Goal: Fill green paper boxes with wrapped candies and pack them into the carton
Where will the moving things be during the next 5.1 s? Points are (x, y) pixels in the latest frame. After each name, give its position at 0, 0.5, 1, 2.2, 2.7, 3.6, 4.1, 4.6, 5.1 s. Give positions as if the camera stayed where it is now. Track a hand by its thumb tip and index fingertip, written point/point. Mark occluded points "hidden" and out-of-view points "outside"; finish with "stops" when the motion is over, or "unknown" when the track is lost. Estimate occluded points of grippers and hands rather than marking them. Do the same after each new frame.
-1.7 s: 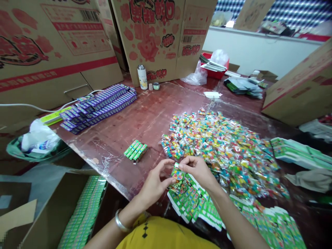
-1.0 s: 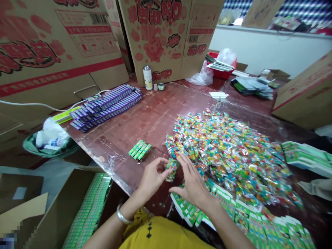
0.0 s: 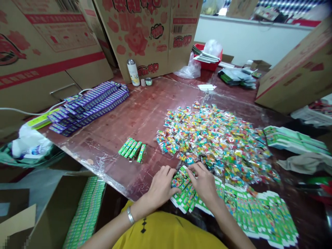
green paper candy box: (179, 179) (175, 168) (174, 169) (171, 179) (169, 178) (168, 166) (169, 165) (169, 167) (169, 172)
clear-wrapped colorful candy: hidden hidden hidden hidden hidden (180, 150) (173, 152) hidden hidden
left hand: (180, 192)/(176, 174) (177, 180)/(182, 166) (173, 170)/(175, 167) (172, 177)/(171, 161) (169, 174)/(165, 167) (168, 170)/(169, 165) (168, 172)/(168, 166) (168, 172)/(165, 156) (172, 174)/(166, 161)
right hand: (187, 169)/(188, 171) (180, 173)/(177, 164) (178, 167)/(182, 168) (174, 162)/(178, 166) (169, 174)/(168, 168) (183, 147)/(184, 152) (177, 152)/(176, 156) (174, 162)/(172, 157) (173, 160)/(175, 160)

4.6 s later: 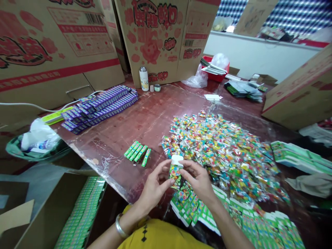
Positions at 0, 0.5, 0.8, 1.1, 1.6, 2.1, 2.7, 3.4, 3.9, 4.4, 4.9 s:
green paper candy box: (176, 174) (177, 179) (177, 180) (175, 181) (159, 165) (149, 154) (146, 158) stops
green paper candy box: hidden hidden hidden hidden hidden (183, 192) (186, 185) (179, 183) (178, 179) (178, 187) (177, 188)
left hand: (175, 180)/(172, 162) (178, 182)/(172, 167) (176, 183)/(174, 165) (174, 181)/(174, 166) (160, 166)/(157, 166) (163, 170)/(156, 163) (188, 204)/(184, 180) (183, 185)/(188, 181) (179, 180)/(175, 165) (179, 182)/(173, 170) (179, 187)/(177, 167)
right hand: (181, 170)/(179, 164) (180, 168)/(182, 168) (177, 168)/(180, 169) (177, 170)/(177, 171) (168, 185)/(173, 159) (197, 181)/(193, 178) (194, 176)/(196, 182) (187, 180)/(191, 177) (184, 174)/(184, 167) (182, 171)/(184, 171) (180, 169)/(184, 174)

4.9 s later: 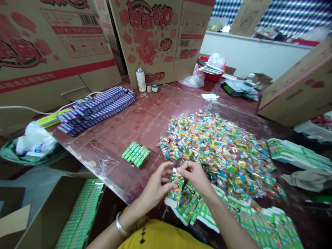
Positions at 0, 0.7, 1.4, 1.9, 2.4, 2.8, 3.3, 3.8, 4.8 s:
green paper candy box: (175, 187) (171, 189) (170, 173) (177, 176) (179, 173) (180, 172) (181, 177) (179, 179) (169, 173)
left hand: (177, 186)/(175, 166) (171, 180)/(170, 174) (169, 180)/(170, 175) (176, 184)/(176, 180) (179, 181)/(178, 177) (180, 181)/(175, 160) (181, 183)/(181, 166) (178, 178)/(173, 166) (167, 171)/(164, 168)
right hand: (178, 169)/(182, 174) (176, 180)/(177, 174) (194, 162)/(193, 165) (191, 157)/(190, 158) (185, 163)/(182, 160) (188, 170)/(186, 162) (186, 171)/(182, 167) (181, 166)/(184, 168) (171, 190)/(176, 159)

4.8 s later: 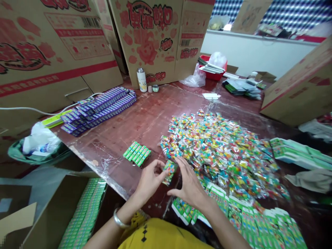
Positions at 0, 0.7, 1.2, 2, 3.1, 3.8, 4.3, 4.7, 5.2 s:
green paper candy box: (169, 172) (147, 160) stops
green paper candy box: hidden (187, 194) (184, 179) (179, 178) (175, 187) (168, 182) (167, 183) (176, 181) (175, 177)
clear-wrapped colorful candy: hidden hidden hidden hidden hidden (187, 167) (186, 168) (183, 165) (177, 167)
left hand: (168, 170)/(165, 167) (185, 210)/(182, 184) (189, 192)/(187, 170) (180, 179)/(175, 165) (177, 188)/(175, 170) (166, 179)/(163, 173) (166, 186)/(168, 183) (175, 185)/(175, 183) (175, 182)/(176, 176)
right hand: (171, 189)/(177, 159) (192, 184)/(194, 182) (196, 169)/(192, 172) (185, 175)/(187, 169) (178, 171)/(182, 174) (191, 170)/(188, 168) (186, 169)/(185, 167) (184, 162)/(185, 158) (182, 165)/(181, 168)

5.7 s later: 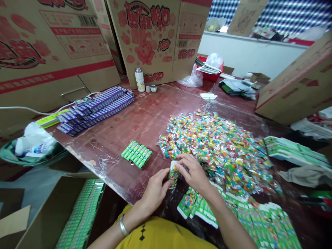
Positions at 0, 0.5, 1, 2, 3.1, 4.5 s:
left hand: (172, 181)/(175, 171) (172, 181)/(176, 173) (174, 177)/(171, 161) (175, 179)/(171, 167) (174, 176)/(173, 158) (172, 171)/(169, 160)
right hand: (179, 165)/(178, 168) (181, 167)/(178, 171) (182, 169)/(177, 164) (175, 167)/(178, 167) (180, 169)/(180, 167) (172, 184)/(173, 160)

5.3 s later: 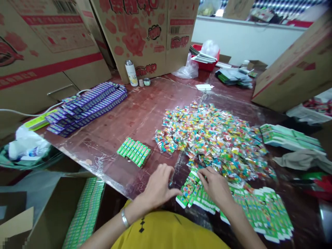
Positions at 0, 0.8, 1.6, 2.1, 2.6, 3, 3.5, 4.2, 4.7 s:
green paper candy box: (188, 188) (178, 168) (174, 174) (168, 187) (157, 194) (152, 197) (159, 190) (165, 185) (163, 174)
left hand: (180, 190)/(172, 172) (181, 179)/(183, 163) (176, 176)/(173, 158) (173, 182)/(168, 169) (166, 189)/(166, 170) (162, 194)/(164, 169) (167, 181)/(165, 170) (166, 186)/(164, 172) (163, 177)/(163, 170)
right hand: (199, 173)/(198, 174) (185, 171)/(180, 161) (181, 166)/(183, 160) (178, 169)/(179, 167) (169, 172)/(173, 173) (165, 172)/(172, 176) (168, 198)/(167, 171) (174, 157)/(174, 147) (181, 147)/(181, 149)

